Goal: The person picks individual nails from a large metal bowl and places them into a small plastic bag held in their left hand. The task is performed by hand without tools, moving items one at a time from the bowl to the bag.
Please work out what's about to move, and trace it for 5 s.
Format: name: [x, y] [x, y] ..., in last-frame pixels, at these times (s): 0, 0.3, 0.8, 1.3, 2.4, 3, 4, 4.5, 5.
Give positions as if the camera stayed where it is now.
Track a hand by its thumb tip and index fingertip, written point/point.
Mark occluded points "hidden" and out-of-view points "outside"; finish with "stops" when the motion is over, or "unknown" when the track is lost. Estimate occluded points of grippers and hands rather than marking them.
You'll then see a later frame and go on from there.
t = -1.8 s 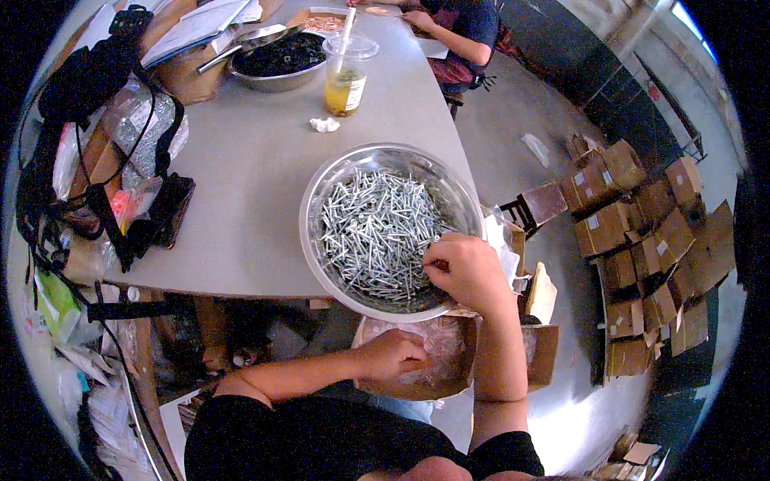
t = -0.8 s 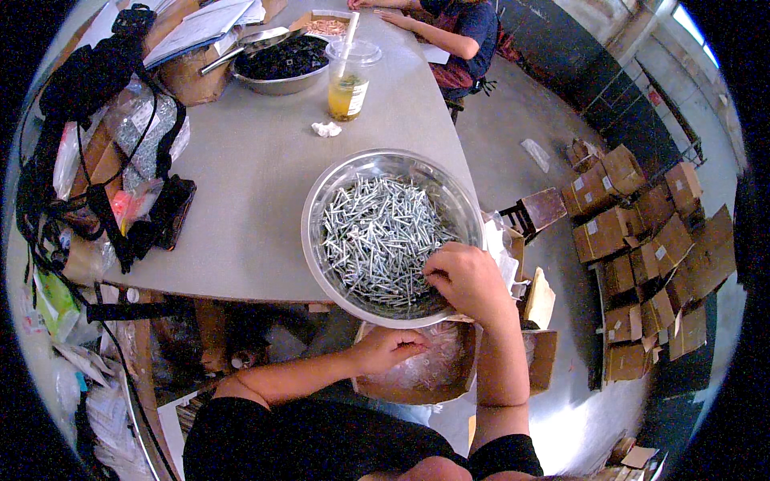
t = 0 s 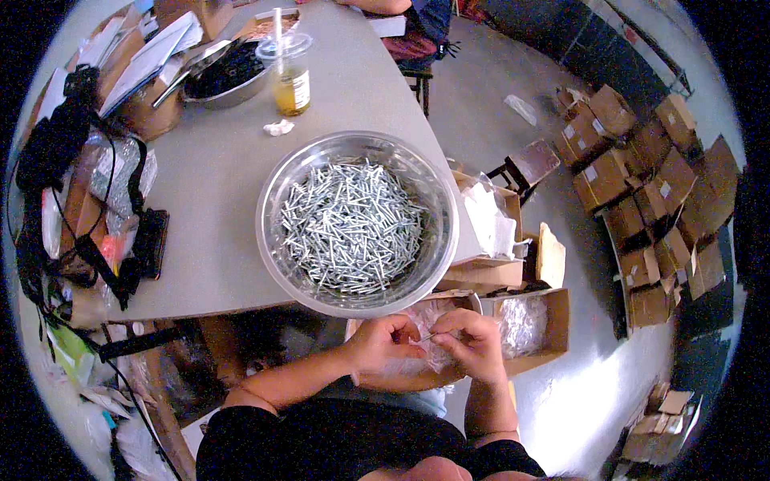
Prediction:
silver nail: [426, 337] [412, 347] hidden hidden hidden hidden hidden hidden hidden
small clear plastic bag: hidden hidden hidden hidden hidden [419, 324] [414, 322] [425, 336] [418, 351]
silver nail: hidden hidden hidden hidden hidden [401, 248] [433, 269] [434, 337] [422, 344]
left hand: [422, 356]/[414, 343] [420, 360]/[418, 340] [423, 349]/[424, 334] [424, 337]/[422, 332] [431, 358]/[437, 350] [412, 347]/[421, 340] [416, 340]/[410, 338] [419, 359]/[413, 353] [414, 368]/[420, 347]
right hand: [434, 337]/[438, 331] [431, 349]/[430, 340] [438, 351]/[440, 341] [437, 341]/[440, 334] [421, 274]/[424, 256] [411, 254]/[410, 244] [445, 272]/[442, 262] [444, 342]/[447, 335] [434, 353]/[433, 345]

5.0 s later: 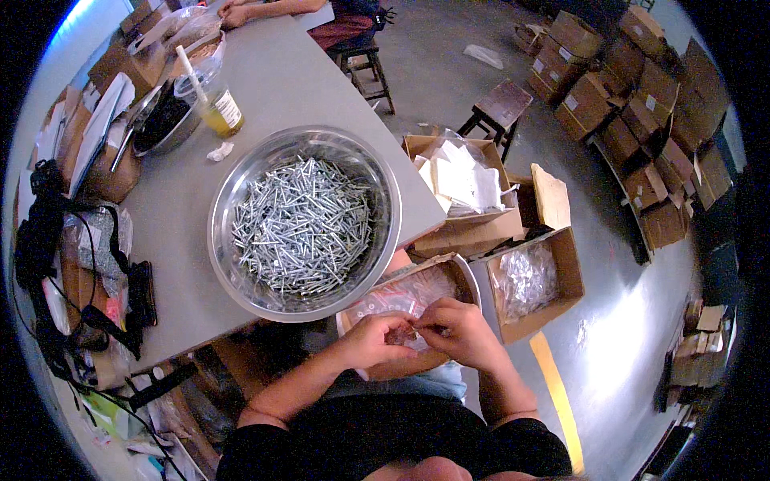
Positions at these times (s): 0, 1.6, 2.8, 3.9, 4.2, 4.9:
small clear plastic bag: hidden hidden hidden [410, 332] [403, 328] [401, 318]
left hand: [412, 352]/[415, 329] [421, 334]/[427, 319] [412, 335]/[418, 322] [412, 336]/[412, 329] [403, 334]/[398, 330] [413, 333]/[394, 321]
right hand: [425, 334]/[421, 327] [537, 285]/[543, 277] [359, 253]/[345, 232] [363, 238]/[357, 224] [364, 225]/[358, 219] [362, 230]/[358, 224]

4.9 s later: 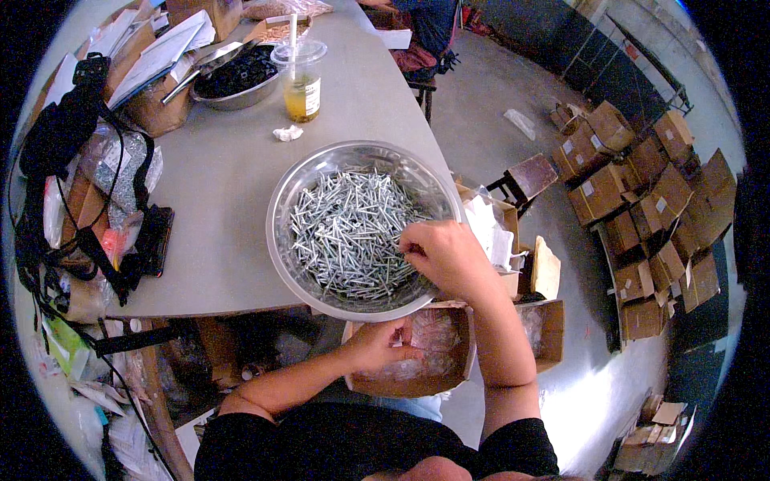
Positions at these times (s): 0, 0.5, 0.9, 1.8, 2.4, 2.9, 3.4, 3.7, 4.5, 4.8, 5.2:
small clear plastic bag: [411, 340] [407, 351] [414, 359] [506, 347] hidden hidden hidden hidden hidden hidden hidden
silver nail: [405, 250] [405, 347] hidden hidden hidden hidden hidden hidden hidden hidden hidden
silver nail: hidden hidden hidden hidden hidden hidden hidden [390, 245] [429, 252] [434, 353] [430, 365]
left hand: [420, 357]/[404, 342] [422, 366]/[418, 347] [429, 392]/[433, 359] [423, 341]/[423, 334] [394, 356]/[404, 339] [412, 367]/[416, 359] [419, 359]/[424, 352] [426, 355]/[429, 348] [416, 348]/[418, 341] [420, 348]/[422, 342] [418, 354]/[418, 352]
right hand: [413, 253]/[411, 246] [426, 357]/[421, 346] [422, 373]/[419, 358] [510, 343]/[515, 339] [476, 318]/[485, 306] [398, 266]/[385, 214] [398, 256]/[398, 238] [400, 246]/[399, 238] [434, 263]/[438, 253] [442, 358]/[444, 351] [437, 371]/[438, 364]

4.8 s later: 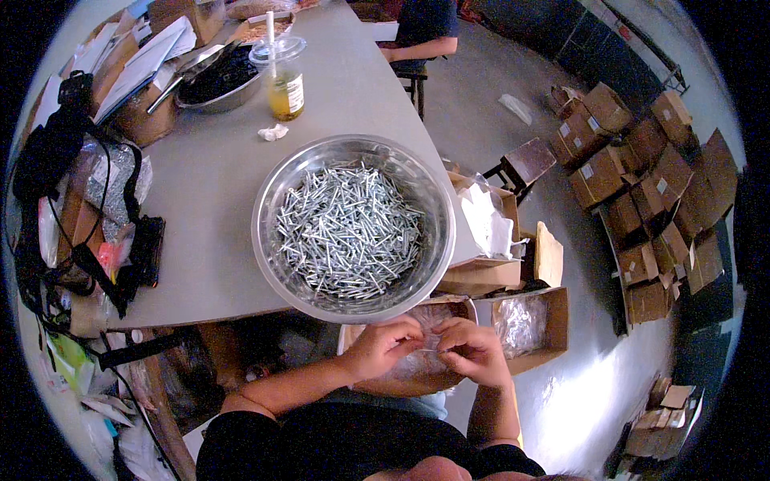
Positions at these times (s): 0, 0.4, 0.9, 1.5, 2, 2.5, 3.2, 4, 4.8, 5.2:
small clear plastic bag: [426, 346] [419, 360] [414, 359] [411, 360] [414, 359] [404, 362] [412, 349] hidden hidden hidden
silver nail: [433, 350] [430, 361] [426, 361] [442, 355] [415, 355] hidden hidden hidden hidden hidden
left hand: [419, 345]/[420, 338] [418, 351]/[418, 348] [418, 349]/[415, 352] [409, 356]/[408, 353] [415, 366]/[418, 350] [418, 380]/[412, 360] [421, 348]/[419, 339] [392, 345]/[395, 337] [410, 333]/[409, 332] [412, 340]/[412, 336]
right hand: [441, 355]/[443, 348] [437, 368]/[439, 360] [434, 368]/[435, 361] [447, 359]/[446, 353] [427, 357]/[429, 349] [414, 374]/[414, 361] [432, 353]/[437, 347] [526, 316]/[534, 311] [404, 248]/[395, 237] [404, 238]/[398, 233]

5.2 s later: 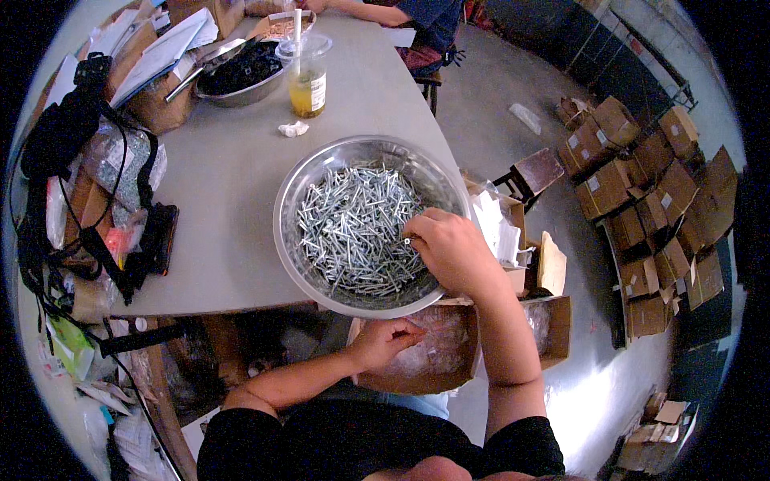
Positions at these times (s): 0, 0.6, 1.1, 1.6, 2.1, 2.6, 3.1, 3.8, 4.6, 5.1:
small clear plastic bag: [417, 338] [417, 349] [420, 354] [419, 358] [415, 362] [421, 349] [423, 362] [467, 356] hidden hidden
silver nail: [407, 240] [454, 285] [433, 351] hidden hidden hidden hidden hidden hidden hidden
left hand: [421, 340]/[421, 336] [418, 345]/[417, 339] [423, 361]/[422, 354] [420, 365]/[418, 354] [425, 392]/[425, 367] [434, 371]/[429, 344] [427, 363]/[423, 358] [423, 343]/[424, 334] [417, 346]/[415, 341] [430, 349]/[428, 343]
right hand: [420, 239]/[415, 234] [461, 286]/[467, 284] [442, 351]/[445, 347] [434, 364]/[432, 355] [427, 374]/[426, 359] [431, 369]/[435, 357] [435, 366]/[440, 358] [471, 348]/[473, 346] [420, 259]/[418, 244] [404, 255]/[410, 249]

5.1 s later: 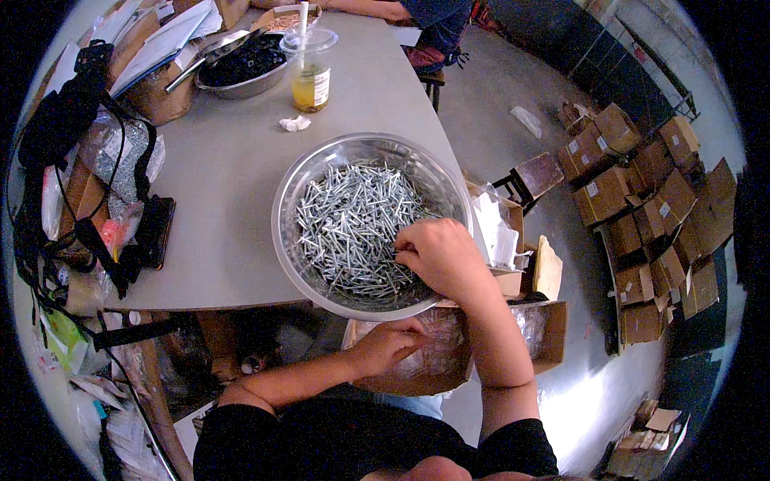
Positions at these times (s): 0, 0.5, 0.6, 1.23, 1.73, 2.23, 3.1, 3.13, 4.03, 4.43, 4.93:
small clear plastic bag: [421, 338] [416, 350] [413, 354] [423, 349] [421, 352] [424, 355] [424, 356] [426, 355] [440, 372] [437, 354] [426, 351]
silver nail: hidden hidden hidden [421, 251] [434, 344] [442, 349] hidden hidden hidden hidden hidden
left hand: [426, 351]/[424, 345] [423, 362]/[418, 356] [422, 367]/[415, 362] [424, 349]/[425, 347] [428, 363]/[428, 347] [427, 366]/[425, 351] [424, 366]/[449, 347] [424, 367]/[446, 346] [426, 347]/[428, 337] [430, 345]/[433, 328] [426, 349]/[425, 341]
right hand: [404, 256]/[410, 250] [402, 255]/[405, 249] [403, 255]/[406, 249] [425, 260]/[432, 252] [434, 347]/[438, 341] [442, 351]/[445, 349] [419, 374]/[425, 363] [420, 374]/[426, 363] [450, 363]/[451, 361] [453, 350]/[456, 347] [434, 353]/[437, 348]

